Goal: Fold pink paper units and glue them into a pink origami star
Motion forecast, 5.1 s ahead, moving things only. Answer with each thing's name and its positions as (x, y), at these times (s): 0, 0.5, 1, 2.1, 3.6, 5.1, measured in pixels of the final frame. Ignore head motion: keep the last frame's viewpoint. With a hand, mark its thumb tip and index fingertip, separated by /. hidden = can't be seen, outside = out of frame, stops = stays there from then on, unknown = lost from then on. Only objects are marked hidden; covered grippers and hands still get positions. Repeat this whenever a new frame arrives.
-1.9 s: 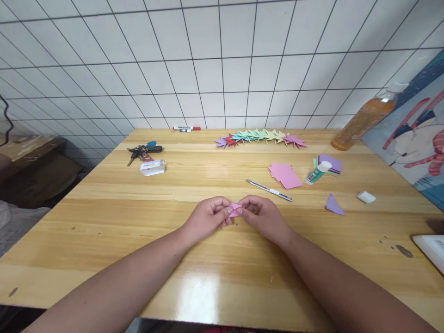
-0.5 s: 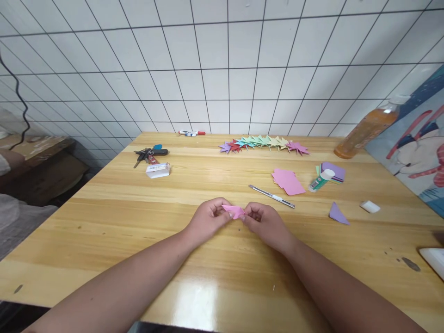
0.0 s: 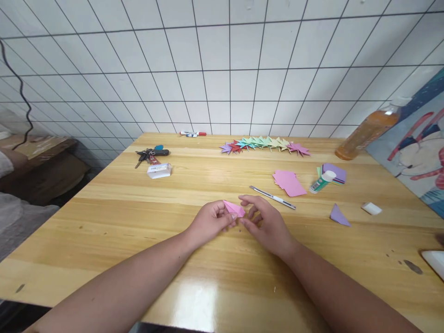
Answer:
right hand: (244, 219)/(239, 200) (245, 218)/(235, 208) (242, 220)/(236, 212) (248, 217)/(238, 213) (244, 211)/(238, 207) (243, 216)/(243, 219)

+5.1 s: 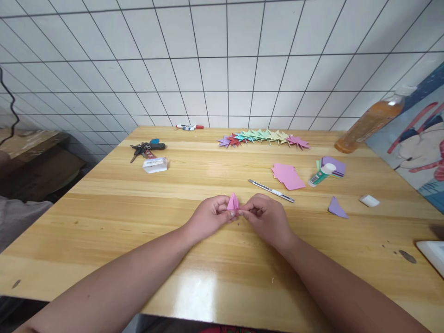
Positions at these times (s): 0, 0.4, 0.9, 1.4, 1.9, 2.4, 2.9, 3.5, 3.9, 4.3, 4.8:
left hand: (241, 213)/(238, 209) (240, 210)/(238, 207) (239, 209)/(239, 204) (237, 210)/(237, 193) (237, 213)/(236, 190) (237, 212)/(236, 189) (239, 212)/(234, 188) (239, 217)/(232, 183) (241, 211)/(240, 209) (243, 215)/(237, 219) (241, 217)/(235, 222)

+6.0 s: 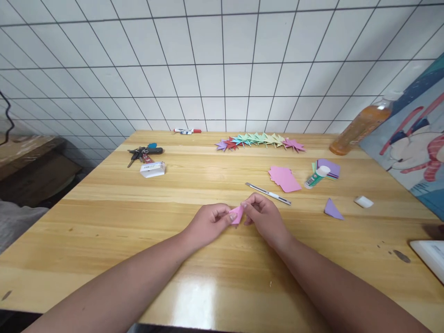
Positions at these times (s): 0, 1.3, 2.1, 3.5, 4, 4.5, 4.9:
folded pink origami unit: (237, 215) (236, 204) (234, 205) (230, 211) stops
right hand: (242, 201)/(246, 209) (241, 210)/(245, 213) (237, 212)/(242, 218) (240, 213)/(235, 211) (236, 215)/(236, 217) (237, 212)/(236, 214) (235, 214)/(234, 209)

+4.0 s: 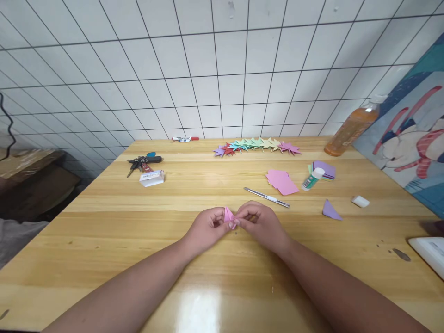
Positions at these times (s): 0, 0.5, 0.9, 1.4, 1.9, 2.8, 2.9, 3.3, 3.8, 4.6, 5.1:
folded pink origami unit: (230, 217) (231, 219) (230, 218) (232, 220) (231, 219) (238, 225) (238, 227) (234, 225) (233, 220) stops
left hand: (237, 225)/(234, 226) (238, 223)/(238, 224) (238, 222)/(237, 224) (239, 224)/(237, 228) (237, 224)/(229, 229) (228, 231)/(230, 233) (226, 233)/(230, 234) (229, 227)/(233, 230) (232, 220)/(233, 225) (235, 218)/(233, 229) (231, 215)/(231, 222)
right hand: (236, 220)/(236, 223) (236, 218)/(236, 220) (234, 220)/(233, 214) (236, 221)/(236, 226) (237, 220)/(239, 224) (233, 230)/(229, 218) (232, 232)/(232, 222) (239, 223)/(235, 226) (236, 217)/(233, 212) (237, 216)/(240, 221) (237, 213)/(238, 218)

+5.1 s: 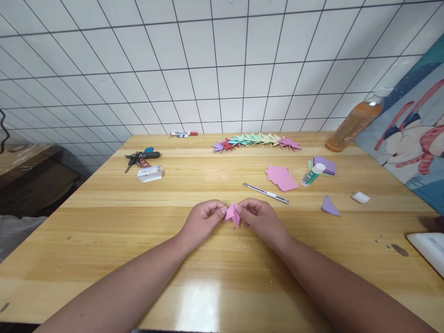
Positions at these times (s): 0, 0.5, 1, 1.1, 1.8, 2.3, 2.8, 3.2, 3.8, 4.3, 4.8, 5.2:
left hand: (230, 210)/(229, 218) (232, 215)/(232, 219) (232, 215)/(233, 222) (233, 217)/(231, 223) (234, 215)/(230, 225) (236, 217)/(231, 227) (234, 215)/(232, 225) (228, 206)/(228, 215) (230, 214)/(232, 214) (230, 215)/(232, 219) (231, 215)/(232, 221) (227, 208)/(230, 210)
right hand: (235, 208)/(236, 214) (234, 211)/(238, 217) (234, 212)/(238, 218) (234, 212)/(237, 218) (234, 211)/(235, 218) (236, 207)/(239, 215) (234, 213)/(238, 220) (235, 216)/(237, 191) (239, 211)/(238, 204) (238, 212)/(240, 218) (235, 214)/(233, 218) (245, 212)/(230, 204)

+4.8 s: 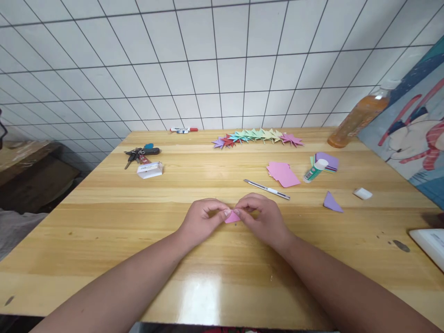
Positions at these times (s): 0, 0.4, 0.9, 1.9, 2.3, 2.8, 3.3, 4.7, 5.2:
folded pink origami unit: (232, 216) (228, 209) (235, 214) (232, 212) (233, 217) (202, 184) (199, 186) stops
pink square paper sheet: hidden hidden hidden hidden hidden (281, 174) (281, 172) (228, 211) (232, 208)
left hand: (231, 211)/(233, 216) (227, 203)/(230, 206) (233, 212)/(236, 210) (233, 214)/(230, 218) (234, 216)/(230, 223) (202, 184)/(198, 170) (221, 204)/(224, 211) (229, 206)/(231, 218) (232, 212)/(231, 219)
right hand: (236, 210)/(234, 214) (246, 208)/(231, 200) (240, 212)/(234, 198) (238, 213)/(233, 195) (238, 207)/(237, 213) (282, 181)/(285, 169) (290, 181)/(284, 182) (237, 221)/(233, 219) (237, 210)/(242, 215)

